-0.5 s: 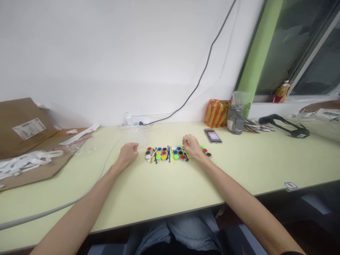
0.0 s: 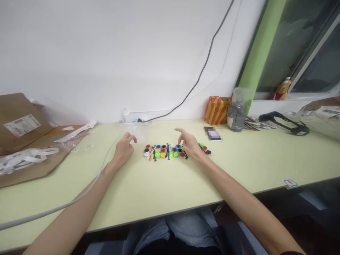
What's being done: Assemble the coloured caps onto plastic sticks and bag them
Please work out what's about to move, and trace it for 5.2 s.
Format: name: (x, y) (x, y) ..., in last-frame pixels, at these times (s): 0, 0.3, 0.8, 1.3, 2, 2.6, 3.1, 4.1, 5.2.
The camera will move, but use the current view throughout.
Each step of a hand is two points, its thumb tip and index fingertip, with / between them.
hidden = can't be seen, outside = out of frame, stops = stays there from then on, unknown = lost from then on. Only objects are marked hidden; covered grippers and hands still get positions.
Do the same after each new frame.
left hand: (130, 147)/(136, 143) (130, 146)/(137, 142) (133, 149)/(139, 149) (135, 148)/(140, 149) (147, 145)/(144, 129) (144, 146)/(145, 139) (142, 146)/(147, 139) (143, 146)/(150, 143) (139, 145)/(142, 140)
right hand: (187, 145)/(175, 131) (187, 145)/(176, 140) (186, 146)/(177, 146) (186, 146)/(179, 147) (179, 137)/(184, 121) (187, 136)/(184, 132) (189, 136)/(187, 126) (204, 132)/(206, 116) (216, 134)/(213, 127)

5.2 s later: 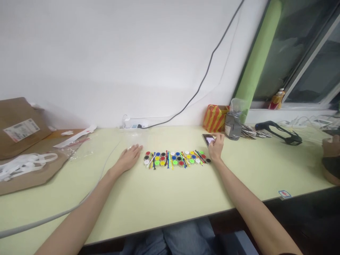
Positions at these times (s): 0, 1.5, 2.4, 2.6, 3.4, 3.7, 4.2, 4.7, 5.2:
green plastic cap: (201, 152) (201, 152) (177, 152) (171, 152) (165, 152) stops
left hand: (139, 152)/(142, 147) (138, 154)/(143, 148) (164, 155)/(165, 143) (170, 156)/(171, 153) (164, 155)/(167, 150) (165, 156)/(166, 152) stops
right hand: (214, 143)/(211, 136) (204, 148)/(200, 147) (181, 148)/(182, 149) (172, 153)/(173, 153) (198, 153)/(204, 154) (199, 156)/(202, 157) (197, 151)/(200, 153) (199, 158)/(201, 157) (200, 157)/(199, 158)

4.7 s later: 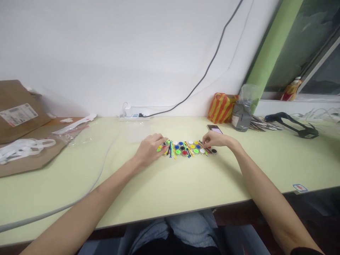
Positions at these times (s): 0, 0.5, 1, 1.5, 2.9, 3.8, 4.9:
green plastic stick: (202, 145) (202, 144) (201, 132) (173, 130) (166, 140) stops
left hand: (167, 146)/(169, 142) (167, 146)/(169, 142) (167, 145)/(169, 141) (169, 147)/(164, 149) (174, 149)/(175, 145) (168, 147)/(170, 145) (168, 147)/(167, 146)
right hand: (203, 148)/(205, 148) (204, 147)/(203, 148) (203, 135)/(202, 136) (178, 131)/(177, 133) (170, 141)/(172, 142) (169, 144)/(170, 146) (170, 144)/(168, 142)

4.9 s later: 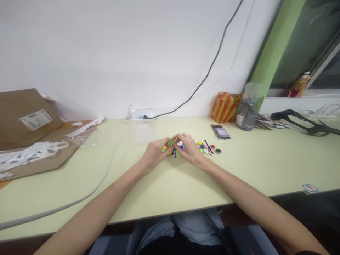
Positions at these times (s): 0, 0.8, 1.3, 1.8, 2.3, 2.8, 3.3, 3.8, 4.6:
green plastic cap: (172, 142) (172, 144) (172, 145) (186, 129) (190, 135) stops
green plastic stick: (169, 140) (170, 142) (170, 143) (182, 126) (188, 133) stops
black plastic cap: (218, 150) (218, 150) (218, 150) (218, 150) (218, 150) (218, 150) (218, 150) (200, 148) (175, 144)
left hand: (172, 147)/(171, 146) (172, 148)/(170, 149) (172, 150)/(171, 151) (170, 146)/(174, 135) (168, 146)/(173, 146) (165, 144)/(169, 146) (167, 146)/(171, 149) (169, 146)/(172, 150) (176, 151)/(171, 152)
right hand: (175, 144)/(172, 143) (175, 146)/(172, 145) (175, 147)/(173, 146) (187, 131)/(185, 131) (195, 133)/(192, 131) (207, 140)/(205, 141) (213, 146)/(214, 146) (217, 143)/(218, 141) (200, 139)/(200, 140)

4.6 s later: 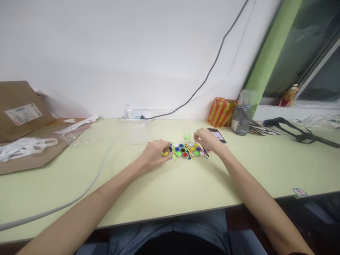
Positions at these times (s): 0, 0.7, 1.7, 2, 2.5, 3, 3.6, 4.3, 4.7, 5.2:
black plastic cap: (171, 146) (169, 145) (171, 147) (169, 145) (169, 146) (168, 145) (168, 145) (167, 145) (171, 144) (181, 134)
black plastic stick: (205, 150) (204, 146) (168, 143) (166, 143) (164, 142) (164, 140) (165, 140) (165, 139) (168, 139) (180, 132)
left hand: (172, 153)/(167, 153) (171, 152)/(167, 154) (171, 153)/(167, 155) (171, 150)/(165, 154) (171, 150)/(165, 154) (169, 149)/(164, 153) (170, 148)/(166, 151) (169, 147)/(165, 152) (172, 148)/(167, 151) (164, 145)/(168, 135)
right hand: (197, 141)/(196, 143) (205, 148)/(208, 149) (174, 148)/(172, 148) (172, 147)/(171, 148) (171, 147)/(171, 146) (171, 147)/(170, 145) (170, 147)/(171, 146) (172, 148)/(169, 146) (171, 143)/(171, 146) (180, 133)/(181, 133)

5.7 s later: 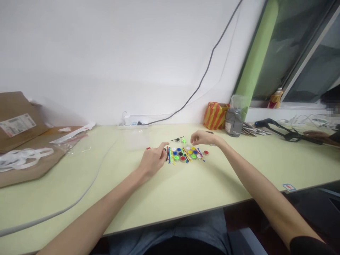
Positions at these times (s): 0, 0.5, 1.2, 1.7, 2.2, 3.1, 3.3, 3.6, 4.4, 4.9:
red plastic cap: (206, 152) (206, 150) (175, 152) (175, 151) (175, 152) (173, 151) (172, 151) stops
red plastic stick: (200, 153) (200, 153) (200, 153) (200, 153) (201, 153) (193, 138) (173, 141) (168, 145) stops
left hand: (164, 152)/(168, 146) (165, 152)/(167, 155) (174, 155)/(175, 153) (173, 155)/(172, 153) (172, 156)/(171, 154) (172, 155)/(171, 154) (172, 154)/(170, 155) (173, 154)/(170, 155) (173, 153)/(171, 153) (172, 153)/(169, 154)
right hand: (192, 143)/(191, 143) (206, 152)/(207, 150) (186, 147)/(187, 148) (199, 152)/(201, 153) (200, 152)/(200, 153) (194, 142)/(195, 144) (177, 147)/(177, 149) (174, 150)/(173, 152) (179, 149)/(174, 150) (177, 151)/(175, 154)

